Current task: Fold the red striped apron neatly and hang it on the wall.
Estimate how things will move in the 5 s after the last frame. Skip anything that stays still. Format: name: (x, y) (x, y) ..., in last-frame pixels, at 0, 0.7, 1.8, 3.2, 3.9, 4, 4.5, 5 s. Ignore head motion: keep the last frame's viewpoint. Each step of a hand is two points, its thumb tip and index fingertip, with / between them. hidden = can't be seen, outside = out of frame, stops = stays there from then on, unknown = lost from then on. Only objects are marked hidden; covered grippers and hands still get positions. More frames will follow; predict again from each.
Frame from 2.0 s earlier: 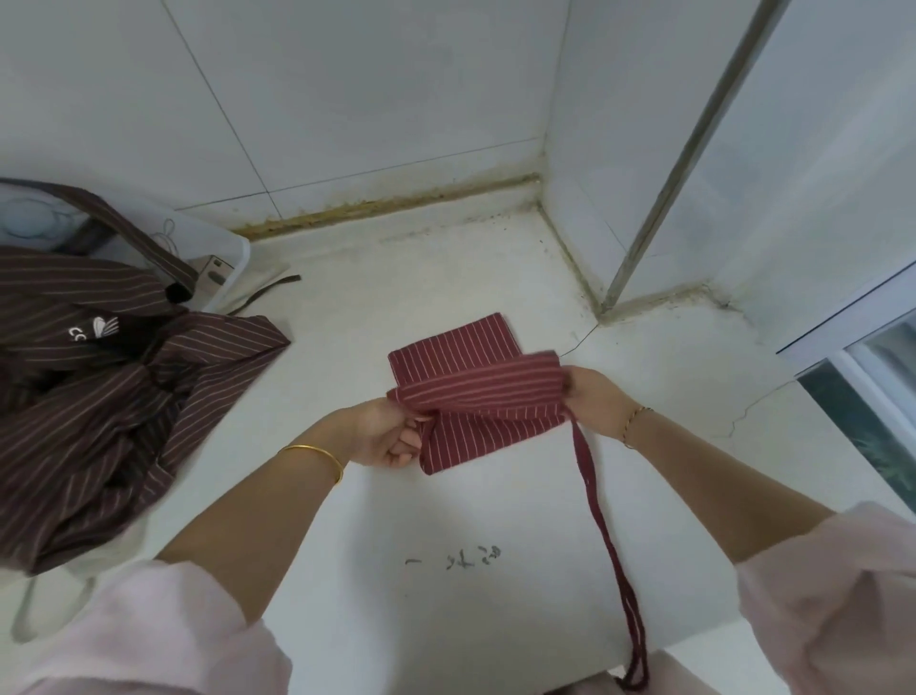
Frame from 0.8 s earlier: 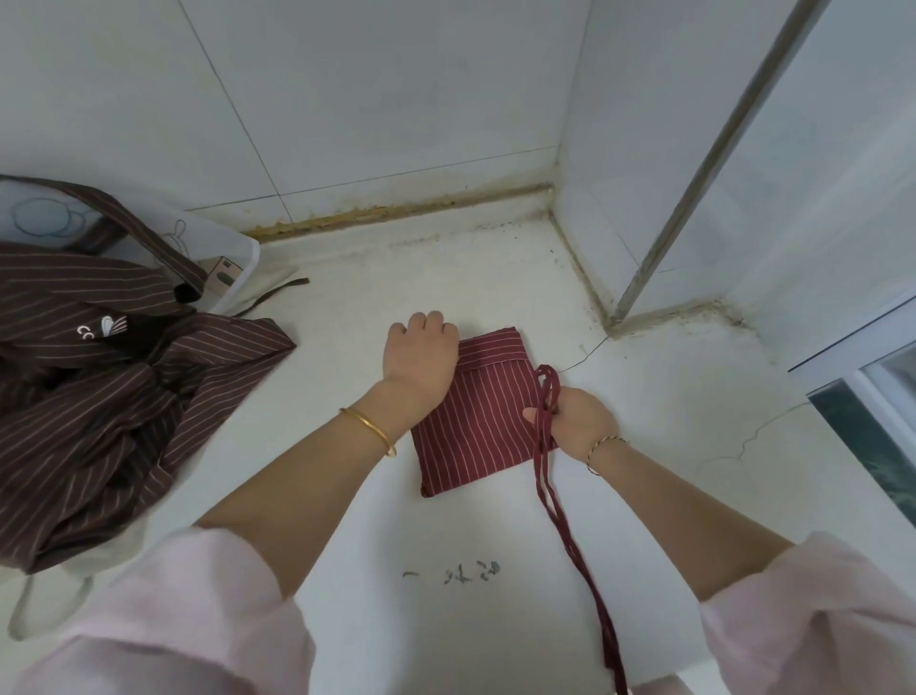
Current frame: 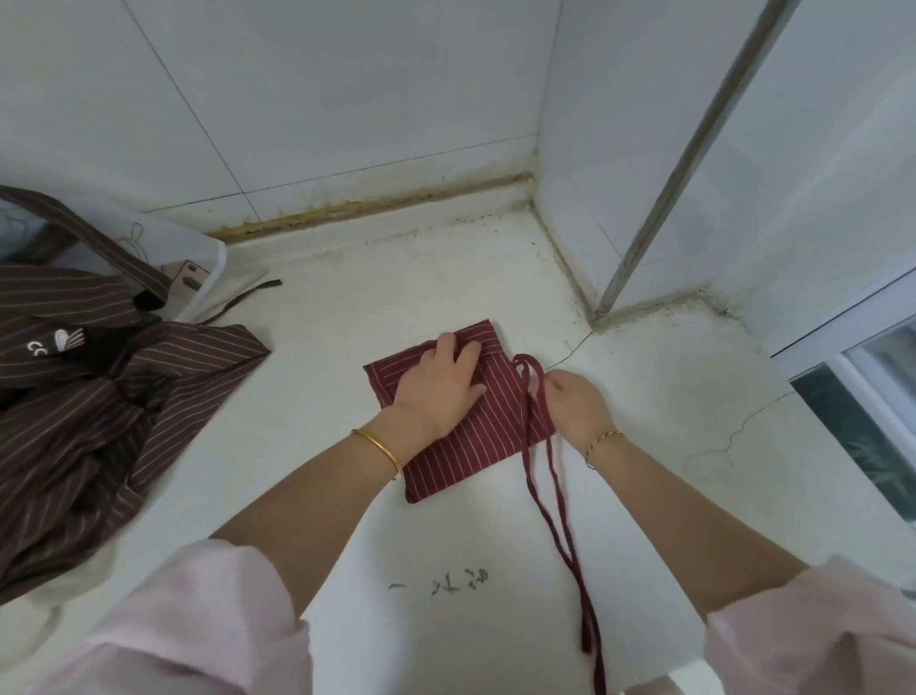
red striped apron: (465, 416) (449, 412) (442, 407) (447, 453) (505, 487) (512, 484) (508, 449) (541, 418)
left hand: (481, 379)/(474, 338) (472, 418)/(466, 347) (388, 483)/(395, 433) (468, 434)/(441, 388) (530, 462)/(512, 446) (542, 455)/(522, 438) (521, 418)/(516, 414) (532, 389)/(524, 378)
right hand: (536, 372)/(543, 408) (583, 340)/(585, 350) (525, 409)/(484, 391) (485, 413)/(500, 407) (550, 435)/(588, 419) (560, 427)/(589, 407) (581, 390)/(579, 403) (579, 383)/(571, 404)

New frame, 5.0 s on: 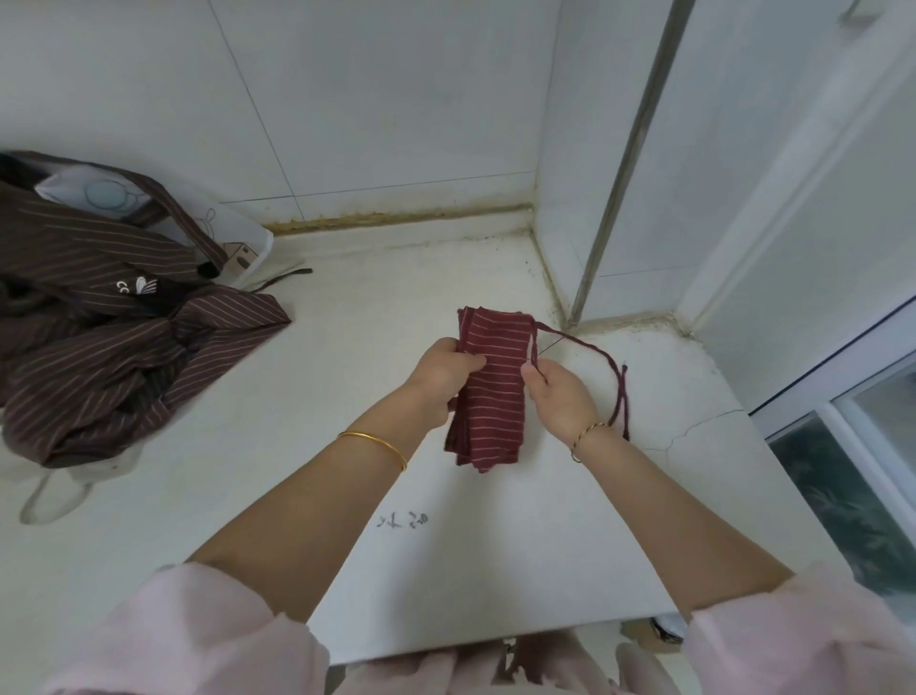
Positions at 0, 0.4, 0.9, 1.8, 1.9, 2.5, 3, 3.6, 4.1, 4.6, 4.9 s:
red striped apron: (491, 387) (504, 372) (479, 388) (417, 349) (414, 328) (472, 341) (487, 357) (461, 445) (449, 450) (453, 447) (467, 451)
left hand: (483, 358)/(482, 352) (488, 340)/(502, 338) (473, 342)/(481, 337) (415, 320)/(405, 315) (413, 304)/(411, 310) (444, 290)/(435, 310) (430, 354)/(421, 373) (467, 411)/(486, 413) (497, 438)/(484, 434) (485, 414)/(478, 417) (481, 400)/(476, 403)
right hand: (526, 361)/(520, 382) (519, 376)/(498, 382) (485, 383)/(468, 392) (436, 336)/(445, 354) (423, 342)/(419, 363) (487, 304)/(474, 345) (499, 340)/(494, 361) (468, 425)/(485, 445) (511, 421)/(501, 416) (500, 425)/(490, 406) (493, 406)/(493, 416)

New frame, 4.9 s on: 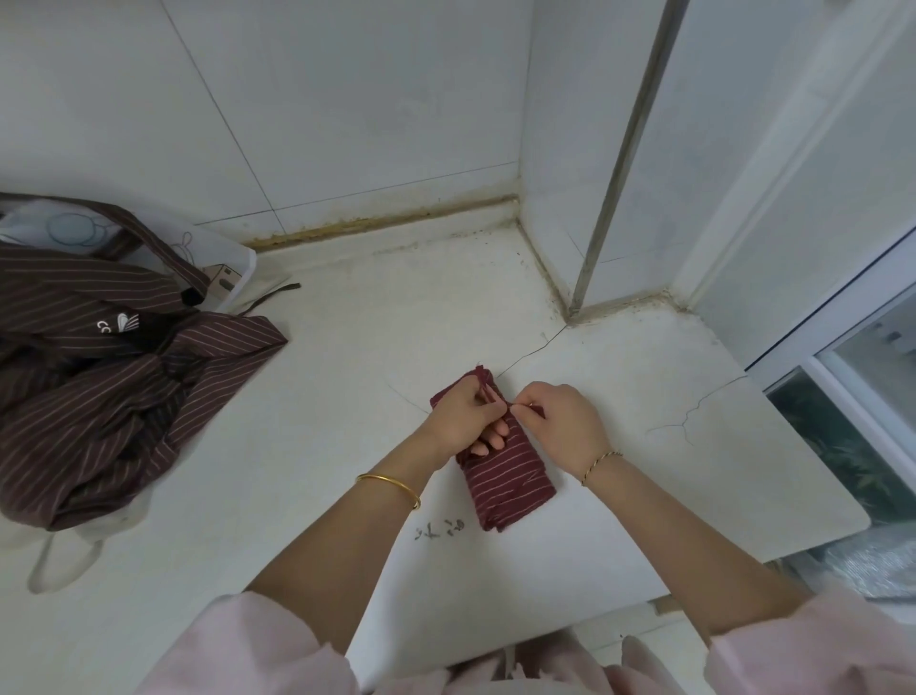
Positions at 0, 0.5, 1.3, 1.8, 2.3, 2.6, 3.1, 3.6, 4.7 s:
red striped apron: (495, 453) (495, 452) (482, 442) (480, 425) (477, 425) (486, 429) (492, 433) (483, 434) (477, 424)
left hand: (502, 400)/(498, 404) (508, 429)/(505, 417) (496, 421)/(499, 421) (485, 414)/(487, 412) (484, 403)/(471, 408) (514, 405)/(506, 423) (527, 423)/(519, 429) (513, 412)/(512, 423) (489, 407)/(498, 398)
right hand: (515, 404)/(515, 414) (529, 414)/(515, 409) (515, 420)/(508, 417) (507, 420)/(511, 423) (532, 426)/(553, 440) (527, 430)/(548, 443) (525, 409)/(524, 417) (530, 417)/(511, 394) (524, 414)/(510, 422)

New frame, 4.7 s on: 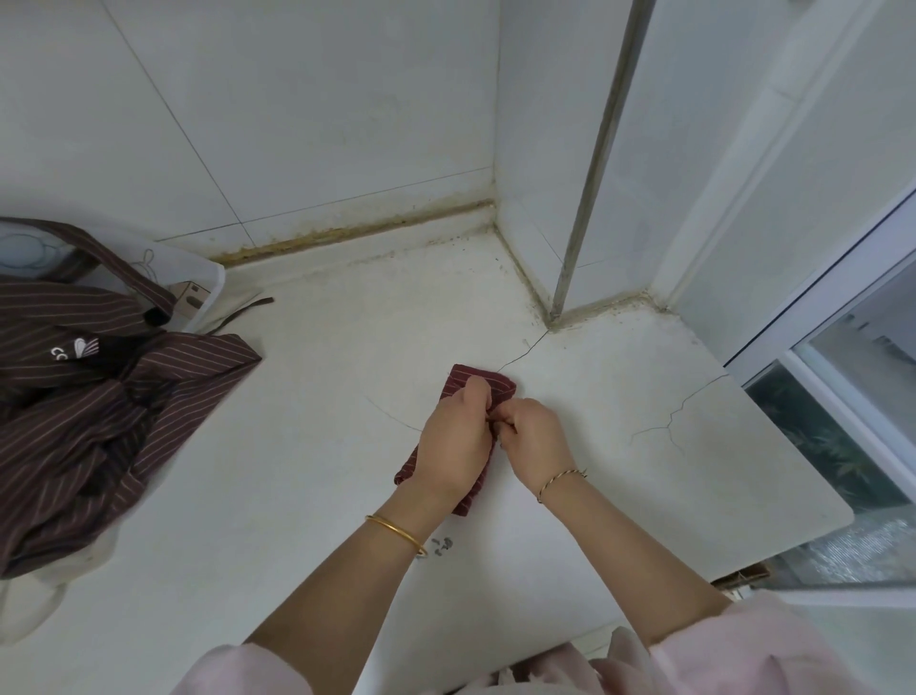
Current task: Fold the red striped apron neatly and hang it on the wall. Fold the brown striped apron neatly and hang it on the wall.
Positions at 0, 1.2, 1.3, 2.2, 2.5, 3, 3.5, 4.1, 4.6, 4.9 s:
red striped apron: (461, 437) (451, 412) (452, 413) (471, 390) (630, 338) outside hidden outside outside outside
left hand: (472, 420)/(481, 410) (475, 428)/(467, 437) (474, 425)/(462, 438) (479, 404)/(466, 387) (609, 338)/(623, 334) outside unknown
right hand: (508, 424)/(495, 433) (510, 434)/(513, 409) (516, 435)/(517, 412) (536, 434)/(539, 416) (636, 324)/(609, 316) outside outside outside outside (790, 94)/(799, 108)

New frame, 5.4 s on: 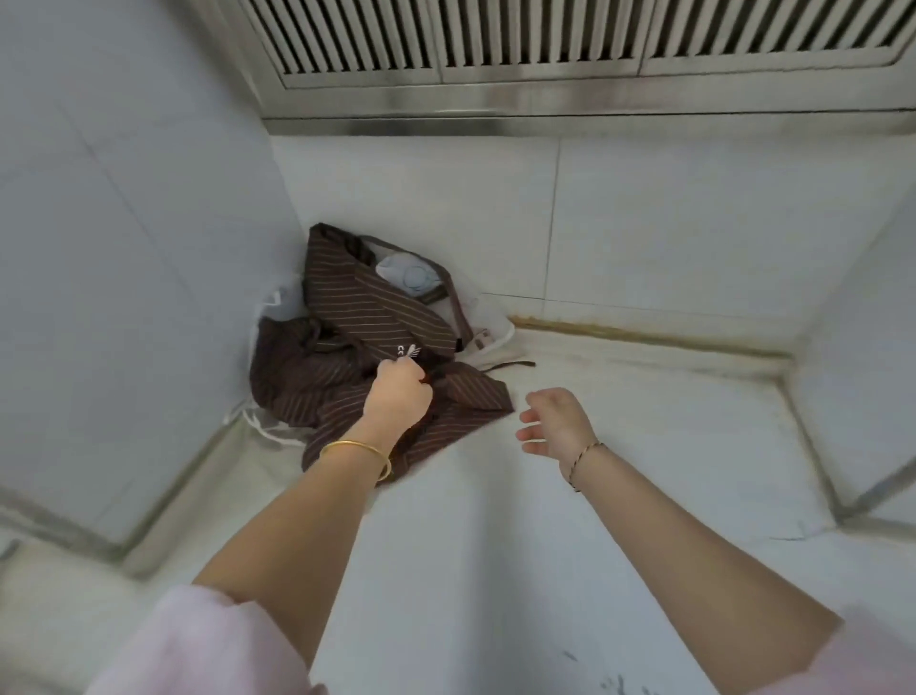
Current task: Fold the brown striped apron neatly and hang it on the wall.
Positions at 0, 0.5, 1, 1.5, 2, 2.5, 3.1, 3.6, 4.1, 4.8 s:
brown striped apron: (401, 423) (393, 434) (390, 447) (419, 477) (416, 473) (449, 470) (466, 489) (465, 500) (459, 483) (498, 476)
left hand: (419, 385)/(416, 377) (383, 341)/(397, 328) (373, 331)/(386, 307) (455, 445)/(429, 400) (422, 360)/(427, 359) (355, 434)/(348, 419) (452, 475)/(455, 433) (465, 399)/(466, 403) (483, 292)/(496, 309) (566, 561)/(554, 509)
right hand: (529, 396)/(528, 402) (478, 378)/(476, 379) (467, 448)/(473, 449) (522, 455)/(525, 460) (493, 525)/(520, 517) (600, 408)/(598, 421) (617, 364)/(591, 373) (644, 418)/(652, 419) (537, 499)/(551, 467) (644, 519)/(635, 500)

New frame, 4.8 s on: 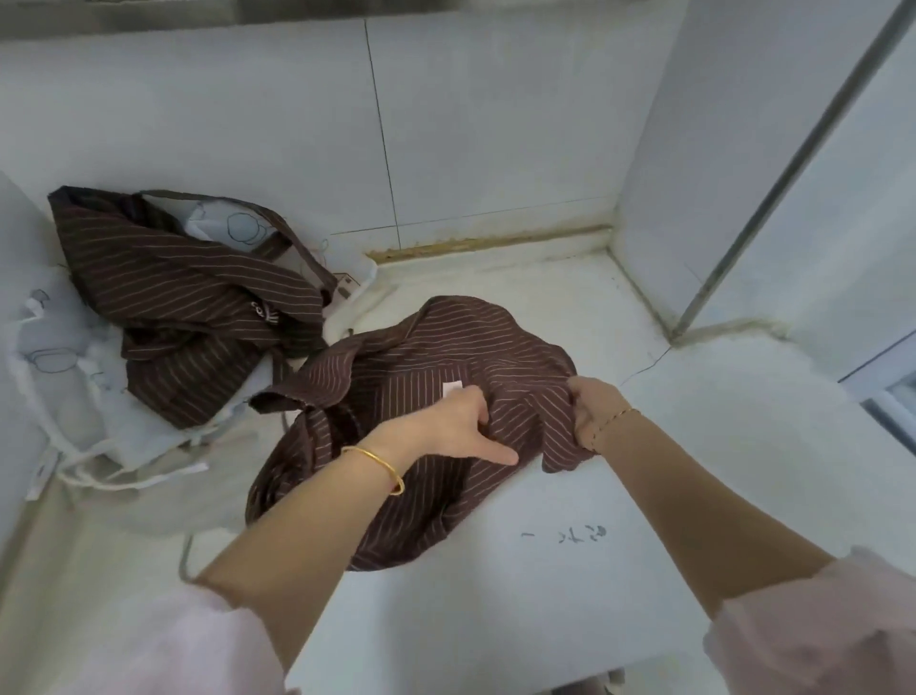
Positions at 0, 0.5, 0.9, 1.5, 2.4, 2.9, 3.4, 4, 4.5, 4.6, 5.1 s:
brown striped apron: (415, 416) (468, 436) (695, 540) outside outside outside outside outside outside outside outside
left hand: (515, 458)/(487, 419) (506, 378)/(531, 373) (716, 532)/(732, 425) outside outside outside (872, 660)/(881, 650) (819, 618)/(814, 586) (822, 599)/(824, 574) outside (732, 643)/(733, 631)
right hand: (560, 396)/(548, 384) (643, 413)/(621, 389) (915, 454)/outside outside outside outside outside outside outside outside outside

